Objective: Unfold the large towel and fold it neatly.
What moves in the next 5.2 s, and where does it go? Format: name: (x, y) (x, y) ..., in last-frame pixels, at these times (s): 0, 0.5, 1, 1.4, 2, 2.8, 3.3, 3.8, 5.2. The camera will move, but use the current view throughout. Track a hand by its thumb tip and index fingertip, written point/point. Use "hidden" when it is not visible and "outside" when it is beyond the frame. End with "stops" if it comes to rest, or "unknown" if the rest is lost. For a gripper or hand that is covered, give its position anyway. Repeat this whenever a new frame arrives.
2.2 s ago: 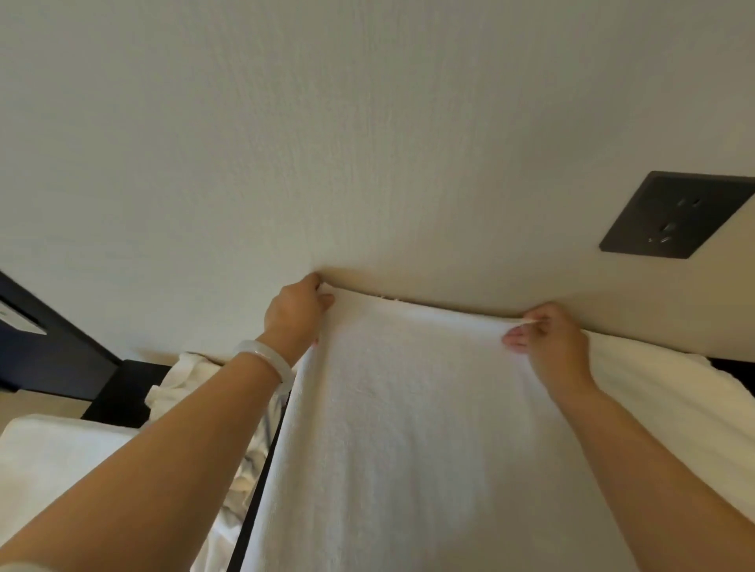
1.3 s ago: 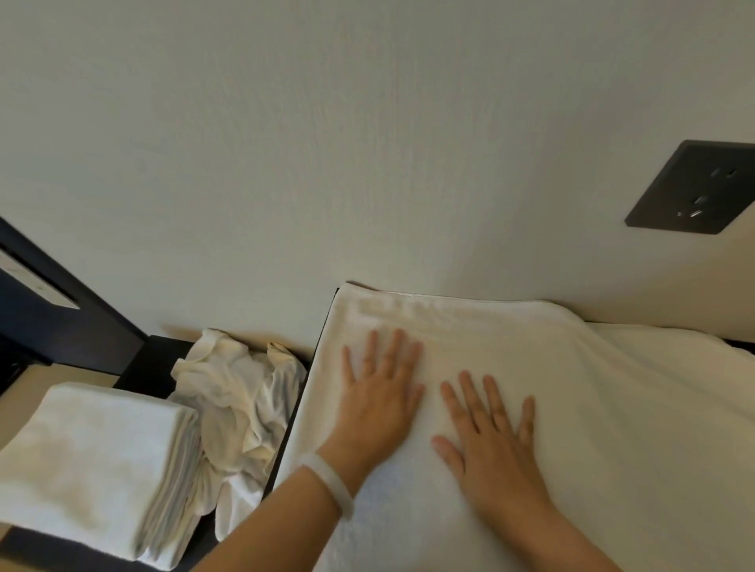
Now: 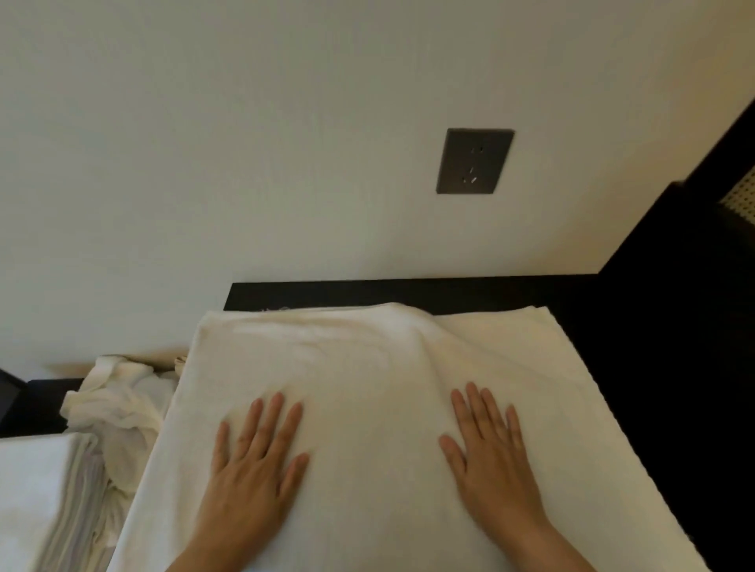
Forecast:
large white towel: (383, 460) (399, 393) (406, 376) (417, 376) (412, 376) (414, 374) (422, 379) (426, 390) (439, 417)
left hand: (301, 447)/(293, 412) (389, 337)/(387, 313) (417, 313)/(412, 313) (412, 313)/(410, 306) (405, 319)/(401, 310) (420, 324)/(404, 319) (421, 314)/(409, 309) (426, 302)/(420, 298) (425, 306)/(412, 311)
right hand: (448, 432)/(466, 386) (558, 327)/(565, 308) (544, 320)/(543, 320) (562, 305)/(567, 304) (542, 320)/(563, 312) (543, 319)/(556, 322) (563, 312)/(575, 314) (571, 316)/(578, 313) (644, 429)/(648, 426)

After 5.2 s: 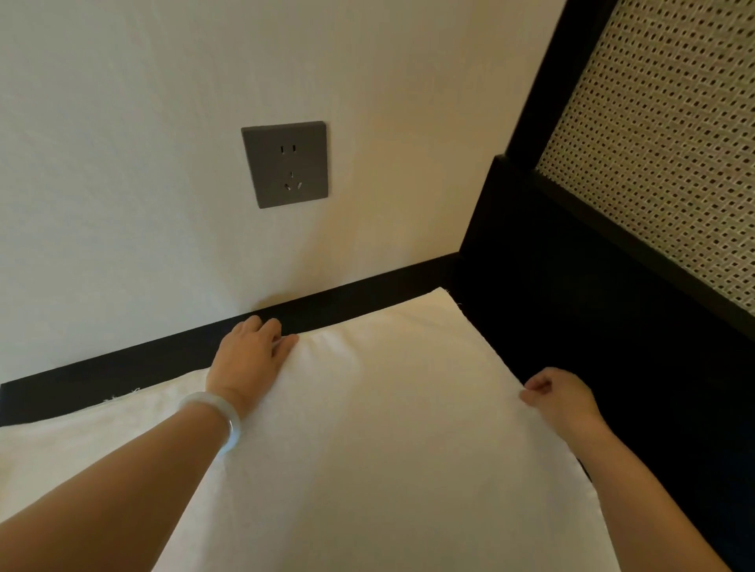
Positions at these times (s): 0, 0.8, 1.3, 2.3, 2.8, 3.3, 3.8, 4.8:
large white towel: (336, 460) (302, 462) (295, 461) (252, 476) (268, 479) (294, 483) (294, 472) (293, 476)
left hand: (293, 335)/(281, 343) (245, 376)/(224, 374) (207, 371)/(180, 379) (47, 411)/outside (231, 427)/(227, 382) (206, 427)/(204, 376) (204, 426)/(202, 377) (130, 450)/(94, 407)
right hand: (525, 396)/(527, 392) (360, 341)/(373, 307) (357, 339)/(371, 305) (248, 388)/(261, 341) (246, 393)/(250, 347) (385, 368)/(377, 329) (358, 360)/(360, 321) (413, 338)/(422, 306)

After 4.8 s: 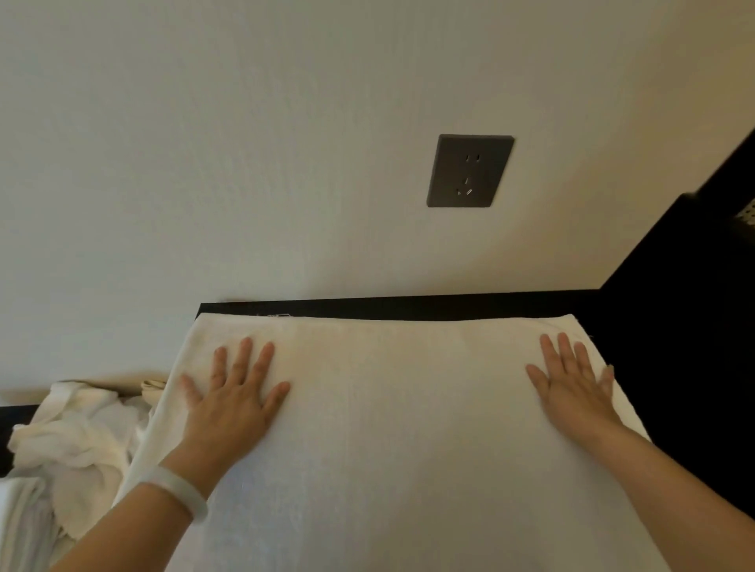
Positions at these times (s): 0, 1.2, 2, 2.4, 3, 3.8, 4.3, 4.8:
large white towel: (395, 454) (407, 452) (411, 483) (401, 487) (416, 490) (413, 508) (428, 527) (425, 539)
left hand: (281, 381)/(261, 339) (341, 380)/(325, 337) (376, 453)/(373, 402) (335, 459)/(326, 409) (373, 484)/(361, 432) (330, 427)/(314, 379) (335, 507)/(326, 440) (328, 553)/(313, 475)
right hand: (535, 364)/(551, 335) (507, 365)/(522, 334) (413, 428)/(410, 381) (383, 452)/(386, 399) (479, 446)/(479, 397) (502, 415)/(507, 371) (486, 485)/(485, 430) (531, 503)/(531, 442)

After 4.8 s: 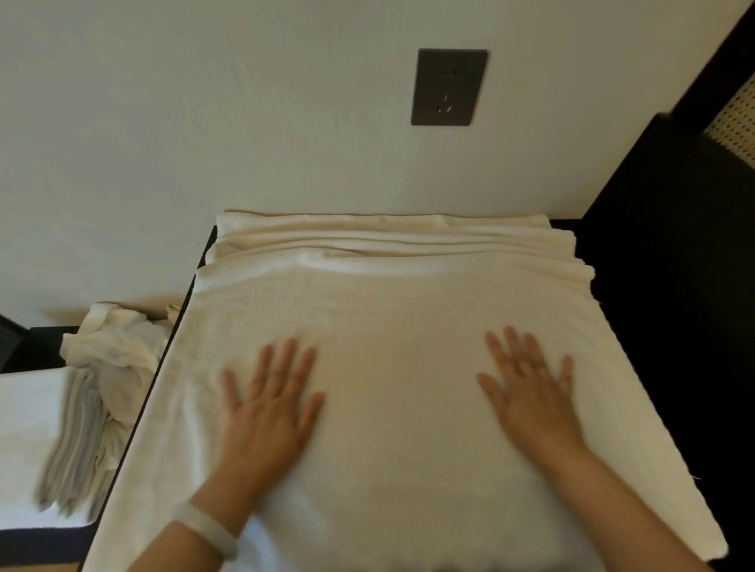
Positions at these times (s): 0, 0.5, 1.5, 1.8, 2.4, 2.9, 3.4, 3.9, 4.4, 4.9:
large white towel: (395, 395) (397, 404) (390, 372) (388, 380) (394, 400) (394, 395) (374, 377) (392, 314) (402, 316) (399, 356)
left hand: (316, 396)/(306, 347) (286, 429)/(275, 369) (206, 439)/(193, 387) (187, 485)/(149, 434) (154, 510)/(142, 512) (57, 509)/(81, 474) (31, 423)/(72, 396) (175, 281)/(174, 277) (264, 313)/(255, 272) (244, 390)/(241, 346)
right hand: (485, 372)/(494, 333) (510, 393)/(526, 341) (519, 409)/(542, 368) (536, 452)/(565, 410) (309, 562)/(295, 555) (469, 449)/(471, 436) (536, 370)/(511, 394) (464, 259)/(461, 279) (390, 289)/(390, 260) (396, 359)/(397, 318)

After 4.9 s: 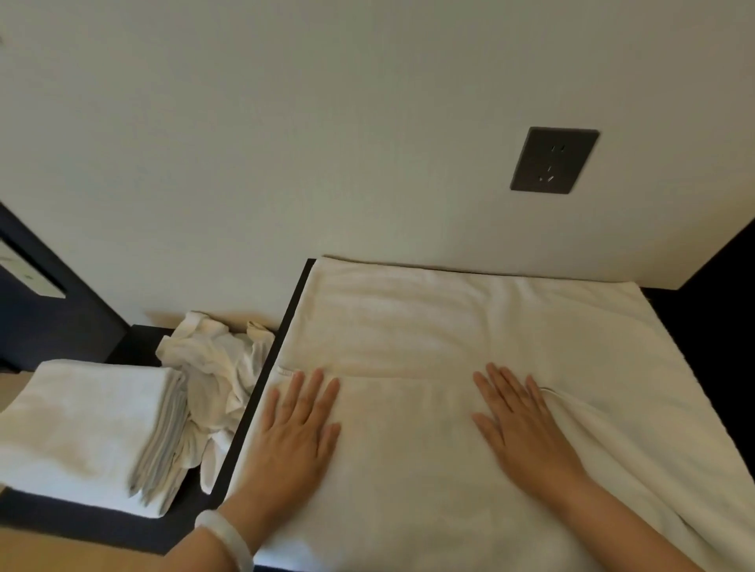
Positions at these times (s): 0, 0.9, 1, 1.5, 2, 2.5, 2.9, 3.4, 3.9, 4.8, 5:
large white towel: (484, 413) (452, 362) (461, 358) (436, 325) (448, 334) (455, 335) (462, 357) (465, 369) (465, 375) (405, 347) (378, 347)
left hand: (334, 422)/(332, 378) (317, 269)/(311, 272) (322, 284)/(314, 289) (312, 246)/(308, 260) (321, 258)/(318, 270) (313, 286)/(303, 286) (294, 358)/(292, 373) (283, 375)/(287, 385) (275, 399)/(272, 402) (265, 380)/(260, 393) (268, 379)/(263, 390)
right hand: (480, 415)/(479, 372) (524, 283)/(532, 286) (510, 300)/(516, 304) (518, 259)/(519, 265) (505, 278)/(511, 282) (431, 299)/(438, 282) (429, 355)/(444, 327) (457, 469)/(455, 446) (457, 440)/(465, 451) (313, 270)/(307, 262) (319, 271)/(312, 269)

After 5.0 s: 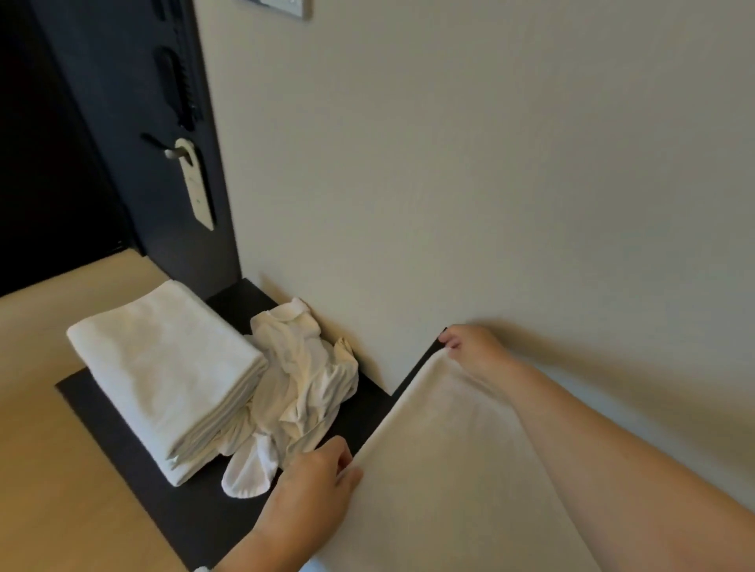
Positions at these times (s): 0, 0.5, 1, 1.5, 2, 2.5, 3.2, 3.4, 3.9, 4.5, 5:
large white towel: (495, 501) (479, 491) (475, 499) (524, 518) outside outside outside outside outside outside outside
left hand: (360, 462)/(350, 473) (357, 481)/(345, 486) (321, 513)/(302, 530) (359, 494)/(350, 452) (432, 522)/(433, 458) (446, 544)/(444, 461) outside outside outside outside outside/(702, 566)
right hand: (456, 353)/(446, 343) (442, 367)/(435, 355) (449, 356)/(452, 352) (430, 375)/(446, 342) (437, 527)/(460, 478) outside outside outside outside outside outside

